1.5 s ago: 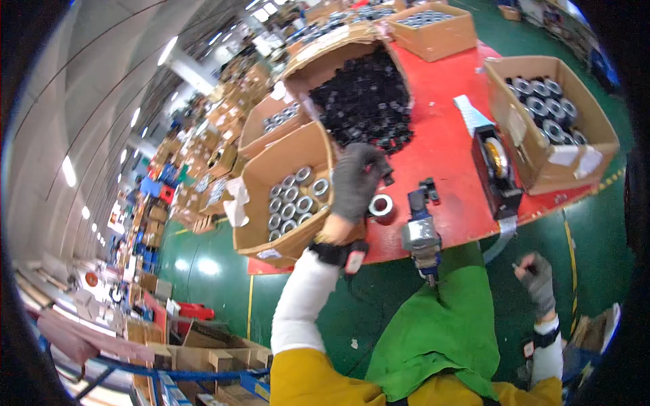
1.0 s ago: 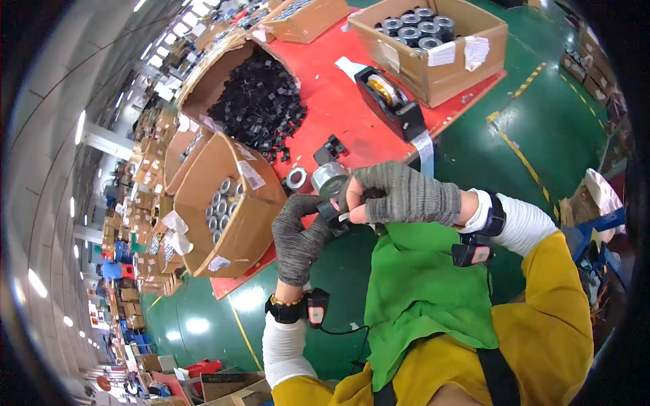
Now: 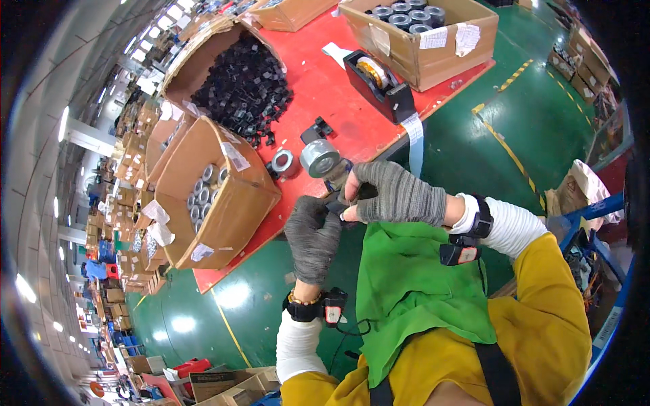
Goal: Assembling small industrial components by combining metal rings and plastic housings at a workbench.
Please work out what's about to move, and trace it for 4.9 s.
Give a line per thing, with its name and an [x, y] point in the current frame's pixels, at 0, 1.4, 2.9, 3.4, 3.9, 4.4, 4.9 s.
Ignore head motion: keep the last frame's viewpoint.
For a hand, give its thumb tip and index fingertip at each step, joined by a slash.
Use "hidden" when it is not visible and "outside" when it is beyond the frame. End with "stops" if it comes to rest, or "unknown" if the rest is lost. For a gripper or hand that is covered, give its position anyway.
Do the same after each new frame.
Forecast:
black plastic bracket: [334, 207] [308, 157] [308, 150] stops
strip of clear tape: hidden hidden [447, 156] [451, 167] [391, 198] [351, 199] [359, 214]
left hand: [333, 212]/[327, 206] [288, 156]/[295, 162] [391, 91]/[419, 105] [422, 116]/[426, 118] [319, 130]/[348, 126] [285, 153]/[313, 152] [272, 159]/[284, 153]
right hand: [350, 217]/[356, 200] [324, 131]/[333, 147] [478, 188]/[482, 182] [470, 190]/[474, 183] [432, 257]/[424, 244] [396, 247]/[391, 234] [393, 246]/[390, 238]

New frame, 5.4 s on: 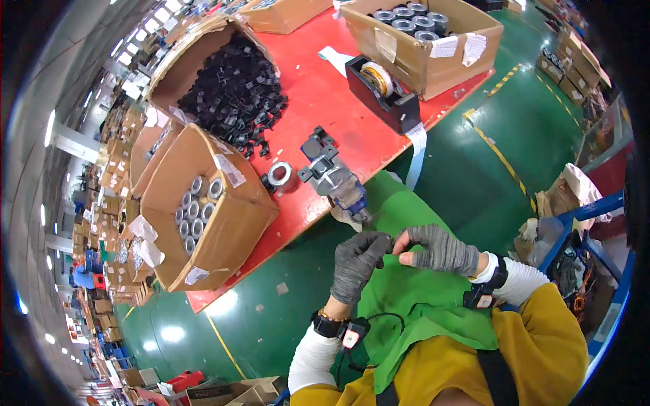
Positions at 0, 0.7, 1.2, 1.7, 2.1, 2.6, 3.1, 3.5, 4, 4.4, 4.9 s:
strip of clear tape: [392, 248] [352, 210] [309, 198] [326, 171] [327, 171] hidden hidden hidden hidden hidden hidden
left hand: [385, 239]/[386, 236] [379, 228]/[382, 233] [304, 198]/[309, 191] [308, 161]/[314, 164] [305, 148]/[309, 154] [292, 150]/[303, 135] [272, 136]/[274, 123] [263, 176]/[268, 165] [338, 183]/[351, 201] [357, 212]/[349, 201] [310, 222]/[320, 216]
right hand: [403, 261]/[399, 252] [353, 181]/[340, 185] [362, 163]/[334, 171] [380, 173]/[353, 185] [396, 135]/[382, 152] [312, 161]/[310, 163] [312, 157]/[313, 155] [323, 170]/[324, 159] [354, 206]/[352, 199] [349, 207]/[343, 189] [365, 179]/[341, 185]

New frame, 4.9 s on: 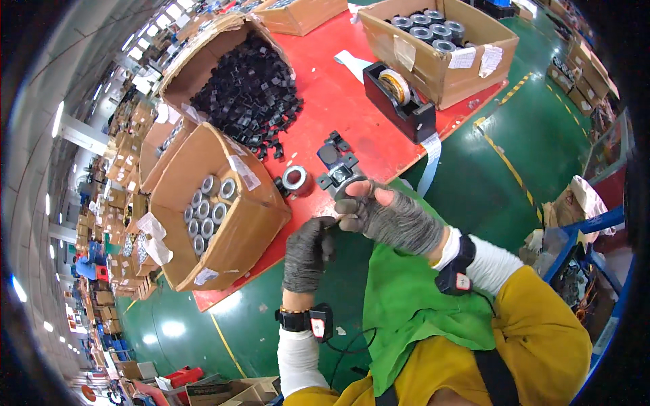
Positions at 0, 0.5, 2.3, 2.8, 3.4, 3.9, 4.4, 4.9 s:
silver metal cylinder ring: [345, 184] [345, 184] [471, 20] [449, 30] hidden hidden hidden hidden
black plastic bracket: [337, 172] [337, 172] [465, 1] hidden hidden hidden hidden hidden
silver metal cylinder ring: [297, 180] [297, 180] [297, 180] [297, 180] [295, 182] [308, 166] [328, 185] [332, 191]
left hand: [323, 227]/[333, 222] [302, 167]/[335, 167] [204, 219]/[201, 217] [202, 229]/[202, 229] [305, 192]/[295, 179] [304, 182]/[305, 167] [339, 203]/[319, 179] [335, 204]/[314, 187]
right hand: [382, 189]/[358, 193] [412, 203]/[391, 211] [471, 19]/[473, 23] [464, 49]/[464, 52] [504, 49]/[498, 41] [430, 134]/[418, 117] [353, 196]/[338, 169] [402, 224]/[388, 193]

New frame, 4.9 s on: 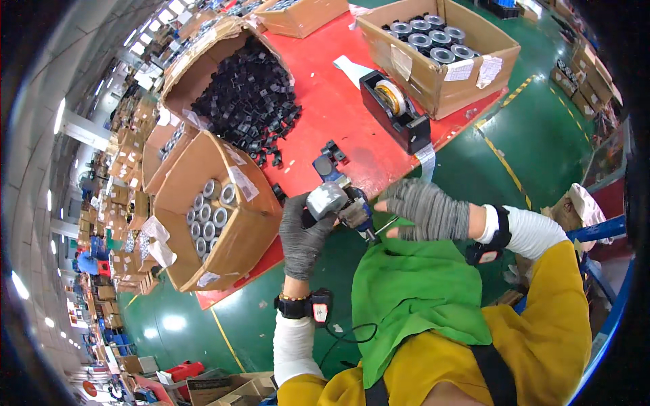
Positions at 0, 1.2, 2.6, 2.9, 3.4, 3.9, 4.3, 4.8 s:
black plastic bracket: [278, 192] [278, 192] [278, 192] [278, 192] [279, 187] [279, 183] [279, 179] [323, 252]
small white label: hidden hidden hidden [457, 191] [451, 204] [450, 202] [448, 199] [344, 259]
left hand: [329, 213]/[310, 196] [438, 252]/[437, 234] [431, 193]/[426, 182] [389, 285]/[395, 274] [295, 194]/[284, 188] [301, 185]/[289, 179] [274, 184]/[273, 180] [342, 242]/[332, 217]
right hand: [391, 235]/[380, 205] [436, 189]/[440, 171] [437, 182]/[442, 175] [462, 194]/[468, 187] [459, 208]/[465, 202] [458, 212]/[464, 206] [453, 205]/[459, 198] [358, 259]/[360, 249]

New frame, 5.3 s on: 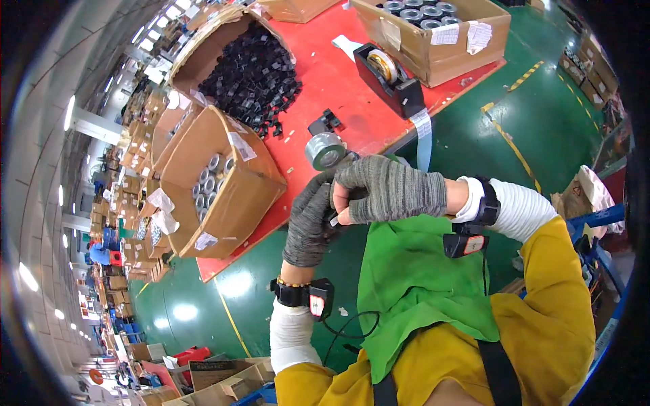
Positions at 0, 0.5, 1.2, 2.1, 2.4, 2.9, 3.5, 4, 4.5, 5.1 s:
black plastic bracket: [331, 220] [338, 218] [322, 161] [309, 142] stops
strip of clear tape: hidden hidden hidden hidden hidden [432, 112] [451, 153] [450, 153] [422, 159] [337, 190]
left hand: [351, 210]/[346, 184] [358, 210]/[353, 181] [318, 175]/[316, 159] [268, 175]/[273, 168] [402, 154]/[413, 155] [393, 104]/[420, 107] [396, 87]/[424, 99] [410, 99]/[415, 100] [405, 102]/[418, 94] [246, 132]/[301, 122]
right hand: [343, 222]/[348, 212] [349, 224]/[352, 202] [335, 163]/[337, 153] [371, 103]/[373, 106] [403, 76]/[405, 68] [455, 132]/[461, 126] [472, 176]/[477, 171] [466, 176]/[471, 171] [458, 229]/[451, 212] [383, 245]/[372, 228]

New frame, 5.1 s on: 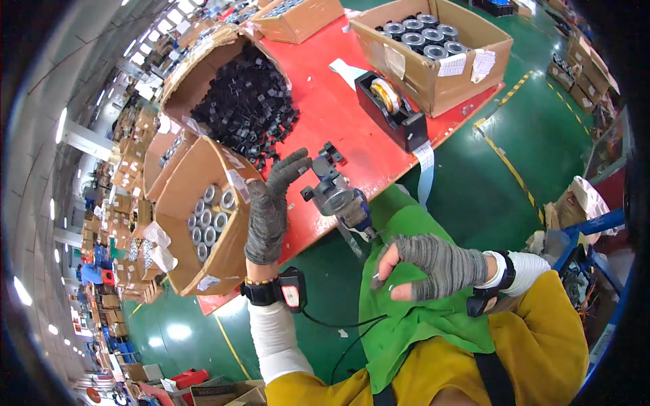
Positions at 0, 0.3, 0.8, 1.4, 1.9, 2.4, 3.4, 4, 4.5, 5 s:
strip of clear tape: [351, 242] [358, 245] [363, 240] [365, 245] [385, 250] [361, 230] hidden hidden hidden hidden
left hand: [253, 181]/[308, 164] [267, 178]/[315, 168] [274, 186]/[314, 173] [343, 250]/[349, 245] [374, 248]/[377, 251] [373, 240]/[378, 252] [316, 188]/[322, 185] [299, 172]/[298, 156] [289, 166]/[302, 161] [329, 198]/[325, 179]
right hand: [397, 294]/[385, 276] [396, 290]/[385, 273] [394, 276]/[390, 265] [384, 273]/[380, 266] [397, 270]/[396, 263] [361, 221]/[355, 220] [374, 201]/[346, 209] [335, 180]/[321, 171] [335, 201]/[333, 193] [358, 221]/[351, 211]

